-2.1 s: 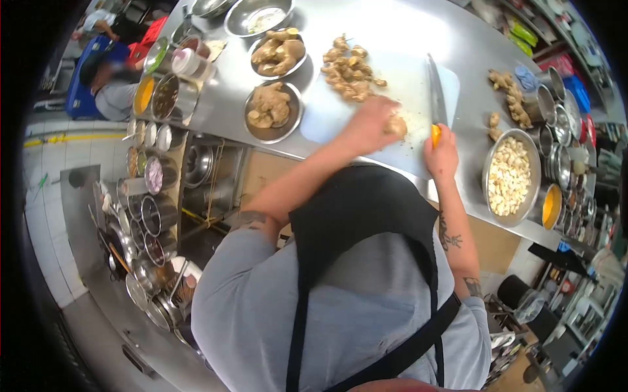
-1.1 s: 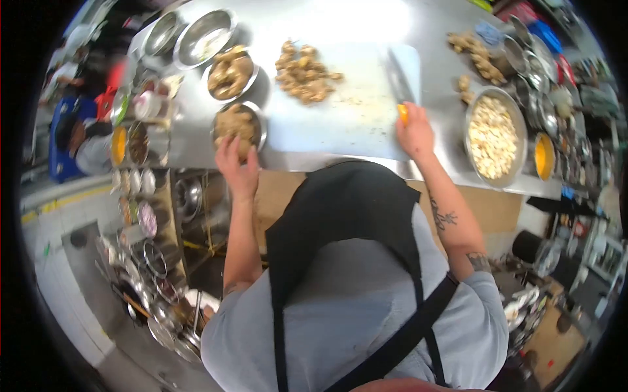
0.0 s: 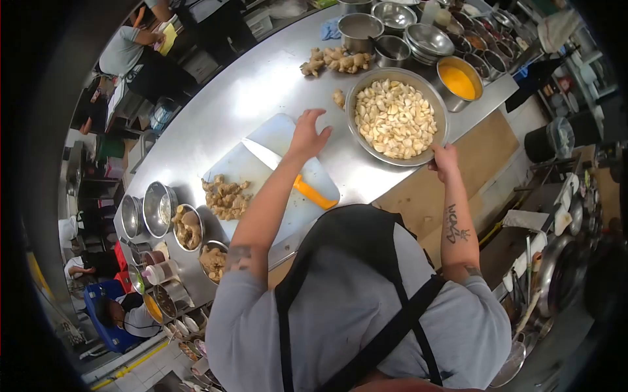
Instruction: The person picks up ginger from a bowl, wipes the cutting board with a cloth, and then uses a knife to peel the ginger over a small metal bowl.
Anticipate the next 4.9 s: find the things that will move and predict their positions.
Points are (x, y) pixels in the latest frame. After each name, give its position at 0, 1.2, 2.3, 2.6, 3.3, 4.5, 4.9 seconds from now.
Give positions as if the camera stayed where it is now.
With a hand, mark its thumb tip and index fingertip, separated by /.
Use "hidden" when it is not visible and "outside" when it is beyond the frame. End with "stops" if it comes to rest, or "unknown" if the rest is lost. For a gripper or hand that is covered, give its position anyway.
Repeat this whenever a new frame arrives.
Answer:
chef's knife with orange handle: (289, 175) (289, 175) (289, 175) (289, 175) (289, 175) (304, 177) (332, 171)
small ginger knob: (339, 98) (228, 241) hidden hidden hidden hidden hidden
large branched ginger root: (346, 62) (346, 62) (346, 62) (346, 62) (363, 44) (284, 217) (294, 183)
left hand: (329, 129)/(322, 111) (242, 246)/(221, 237) (201, 299)/(195, 300) (211, 324)/(206, 324) (244, 280)/(238, 277) (252, 235)/(257, 220) (282, 205)/(279, 190)
right hand: (432, 145)/(435, 142) (467, 138)/(471, 152) (333, 111)/(334, 102) (366, 57)/(375, 46) (357, 46)/(363, 40) (324, 199)/(328, 180) (338, 194)/(345, 193)

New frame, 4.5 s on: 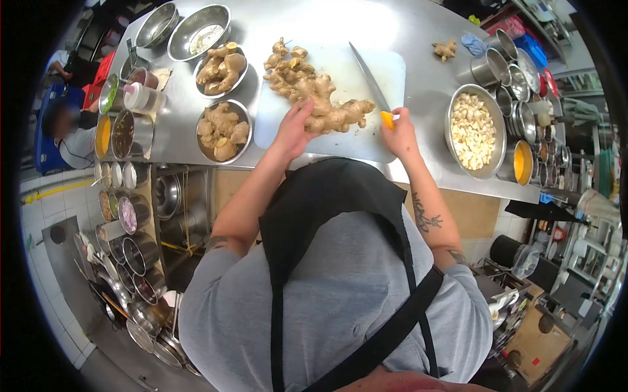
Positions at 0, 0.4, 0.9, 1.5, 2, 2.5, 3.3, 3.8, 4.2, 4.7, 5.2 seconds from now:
chef's knife with orange handle: (379, 98) (420, 106) (394, 103) (410, 91) (387, 106) (377, 103) (376, 103) (367, 95) (366, 87) (399, 98) (385, 100)
large branched ginger root: (336, 114) (367, 95) (373, 96) (378, 104) (379, 102) (369, 101) (367, 101) (368, 95) (353, 88) stops
thick cut ginger section: hidden hidden hidden hidden hidden hidden hidden hidden (328, 91) (292, 109) (293, 121)
left hand: (309, 100)/(317, 96) (356, 99)/(356, 89) (363, 96)/(350, 76) (365, 103)/(371, 87) (365, 101)/(367, 86) (363, 88)/(346, 91) (356, 83)/(345, 91) (351, 81)/(340, 89) (315, 69)/(324, 78) (288, 111)/(284, 102) (283, 119)/(284, 116)
right hand: (381, 125)/(394, 114) (413, 124)/(414, 130) (394, 120)/(402, 125) (401, 107)/(407, 109) (385, 117)/(389, 126) (377, 112)/(379, 122) (374, 112)/(374, 121) (367, 105)/(367, 113) (367, 96)/(369, 103) (391, 112)/(400, 100) (376, 118)/(384, 105)

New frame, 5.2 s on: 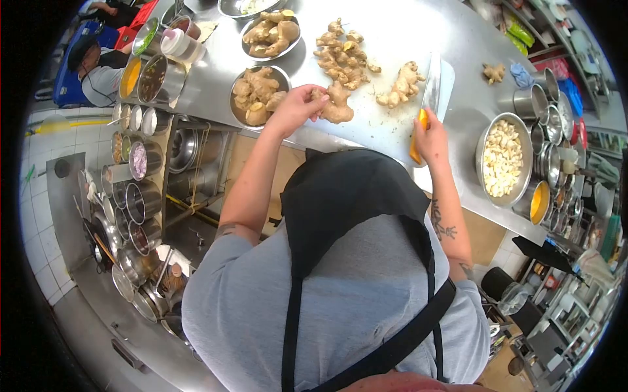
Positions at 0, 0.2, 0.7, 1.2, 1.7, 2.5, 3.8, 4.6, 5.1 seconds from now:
chef's knife with orange handle: (429, 106) (428, 106) (428, 105) (427, 106) (439, 121) (437, 123) (435, 120) (434, 102) (434, 102)
large branched ginger root: (402, 85) (402, 85) (402, 85) (402, 85) (407, 86) (403, 102) (400, 88) (355, 84) (315, 74)
thick cut ginger section: (335, 103) (337, 106) (271, 85) stops
left hand: (328, 98)/(328, 96) (335, 98)/(335, 95) (261, 66)/(250, 69) (273, 57)/(256, 50) (399, 110)/(387, 96) (386, 98)/(378, 96) (408, 110)/(393, 87) (357, 108)/(347, 72) (333, 93)/(316, 70)
right hand: (417, 121)/(427, 110) (421, 125)/(429, 115) (422, 124)/(430, 115) (413, 121)/(436, 112) (430, 137)/(439, 130) (426, 137)/(434, 131) (431, 131)/(441, 126) (364, 70)/(364, 86) (343, 52)/(352, 53)

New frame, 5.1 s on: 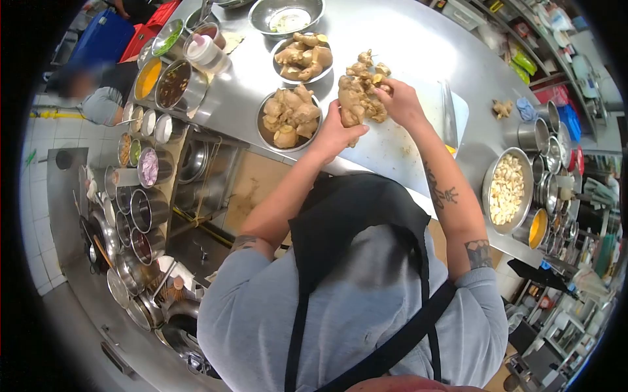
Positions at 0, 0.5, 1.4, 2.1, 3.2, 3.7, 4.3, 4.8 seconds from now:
large branched ginger root: (351, 106) (375, 114) (352, 123) (403, 154) (362, 135) (347, 127) (384, 127) (292, 124)
left hand: (367, 127)/(349, 101) (389, 145)/(369, 104) (345, 130)/(358, 114) (405, 171)/(400, 159) (358, 138)/(368, 122) (345, 125)/(351, 110) (388, 133)/(386, 114) (281, 135)/(283, 116)
right hand: (377, 87)/(384, 88) (367, 123)/(379, 137) (375, 94)/(381, 88) (417, 161)/(420, 153) (404, 114)/(409, 103) (381, 95)/(386, 81) (404, 151)/(407, 143) (384, 151)/(386, 129)

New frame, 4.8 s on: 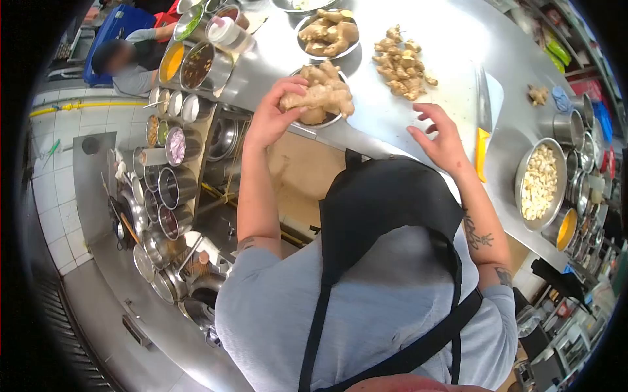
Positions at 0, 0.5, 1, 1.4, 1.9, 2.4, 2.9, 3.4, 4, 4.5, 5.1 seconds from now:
chef's knife with orange handle: (484, 123) (484, 123) (484, 123) (484, 123) (484, 123) (484, 123) (484, 126) (492, 139) (485, 161) (484, 191) (482, 194)
large branched ginger root: (316, 99) (307, 105) stops
small branched ginger root: (537, 95) (537, 95) (537, 95) (537, 95) (529, 100) (517, 100) (441, 131) (453, 126) (471, 123) stops
left hand: (305, 111)/(305, 92) (295, 109)/(282, 75) (299, 117)/(266, 85) (292, 128)/(260, 105) (287, 165)/(260, 147) (415, 147)/(414, 118) (432, 148)/(435, 132) (443, 129)/(440, 103) (464, 117)/(454, 100) (464, 119)/(455, 101) (461, 113)/(455, 102)
right hand: (412, 130)/(415, 106) (428, 134)/(432, 115) (463, 130)/(468, 116) (530, 106)/(536, 99) (525, 92)/(534, 92) (518, 93)/(518, 98) (477, 152)/(486, 151) (485, 150)/(490, 151) (486, 176)/(493, 159) (484, 212)/(493, 183) (479, 215)/(491, 185)

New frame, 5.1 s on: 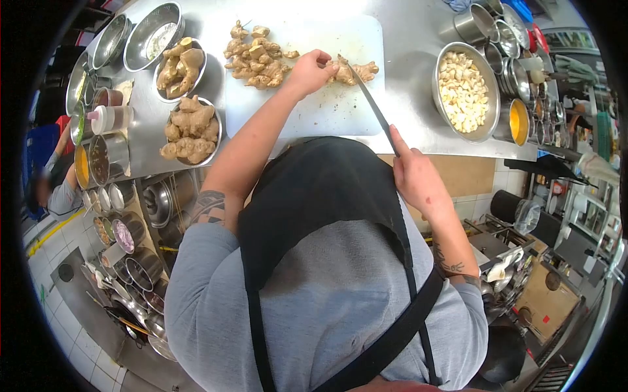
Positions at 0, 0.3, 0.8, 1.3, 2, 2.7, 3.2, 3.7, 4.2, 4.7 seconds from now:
chef's knife with orange handle: (391, 139) (383, 131) (383, 135) (384, 139) (391, 134) (356, 65) stops
small branched ginger root: (352, 72) (339, 71) (339, 71) (344, 73) (355, 71) (325, 87) (275, 118) (186, 89) (180, 61) (182, 63)
left hand: (336, 68)/(328, 60) (407, 90)/(412, 66) (403, 96)/(410, 74) (399, 100)/(408, 81) (338, 64)/(329, 54) (323, 104)/(307, 79) (251, 93)/(255, 98) (145, 49)/(144, 54) (164, 48)/(160, 42) (257, 44)/(243, 20)
right hand: (398, 161)/(395, 125) (393, 164)/(391, 123) (393, 163)/(390, 123) (388, 164)/(387, 126) (401, 156)/(400, 124) (361, 84)/(368, 64) (263, 112)/(265, 116) (176, 106)/(172, 94) (181, 87)/(167, 67) (283, 102)/(277, 70)

